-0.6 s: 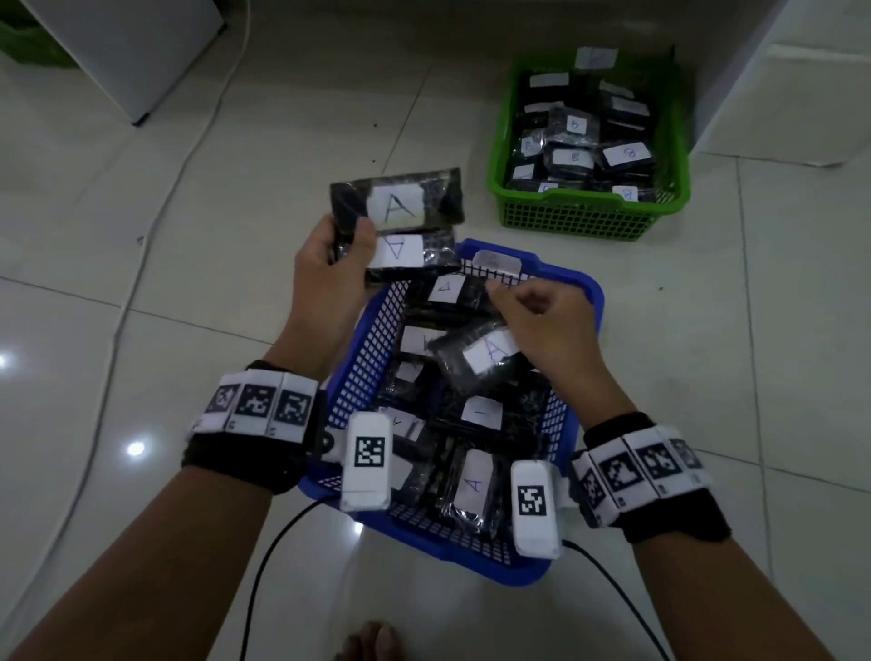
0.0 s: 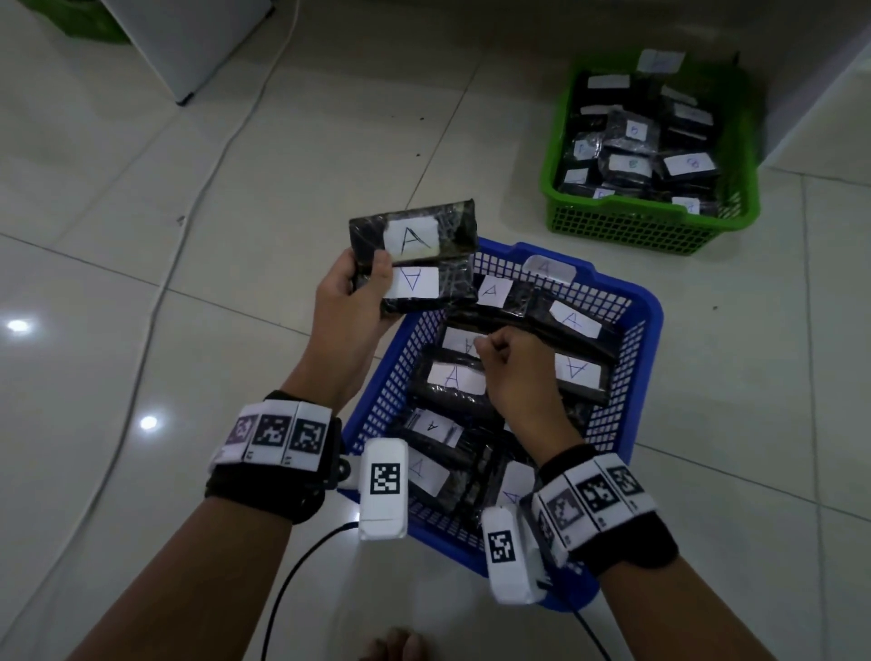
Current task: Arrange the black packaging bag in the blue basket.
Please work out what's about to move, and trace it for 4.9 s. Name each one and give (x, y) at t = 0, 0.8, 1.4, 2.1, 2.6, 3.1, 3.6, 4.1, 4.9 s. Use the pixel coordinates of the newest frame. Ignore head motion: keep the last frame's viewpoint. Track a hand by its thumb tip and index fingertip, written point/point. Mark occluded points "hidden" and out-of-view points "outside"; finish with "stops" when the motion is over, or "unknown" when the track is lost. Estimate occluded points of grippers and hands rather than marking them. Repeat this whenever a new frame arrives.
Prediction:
black packaging bag with bold A label: (412, 233) (490, 290) (506, 386) (431, 488) stops
black packaging bag labeled A: (415, 282) (469, 341) (361, 329) (435, 406) (424, 391) (437, 376) (414, 344) (516, 463) (537, 492)
black packaging bag with small A label: hidden hidden hidden hidden (517, 458) (524, 485) (449, 436) stops
left hand: (381, 258)/(390, 243) (451, 301)/(467, 291) (340, 305)/(354, 280) (426, 365)/(453, 339) (413, 387)/(432, 365) (416, 363)/(428, 347) (389, 339)/(393, 319) (506, 458)/(517, 443) (406, 376)/(416, 335)
right hand: (481, 335)/(484, 356) (502, 286)/(503, 266) (517, 373)/(518, 374) (474, 375)/(466, 351) (540, 484)/(518, 446) (540, 528)/(534, 499) (468, 446)/(462, 428) (599, 376)/(590, 361) (625, 379)/(639, 393)

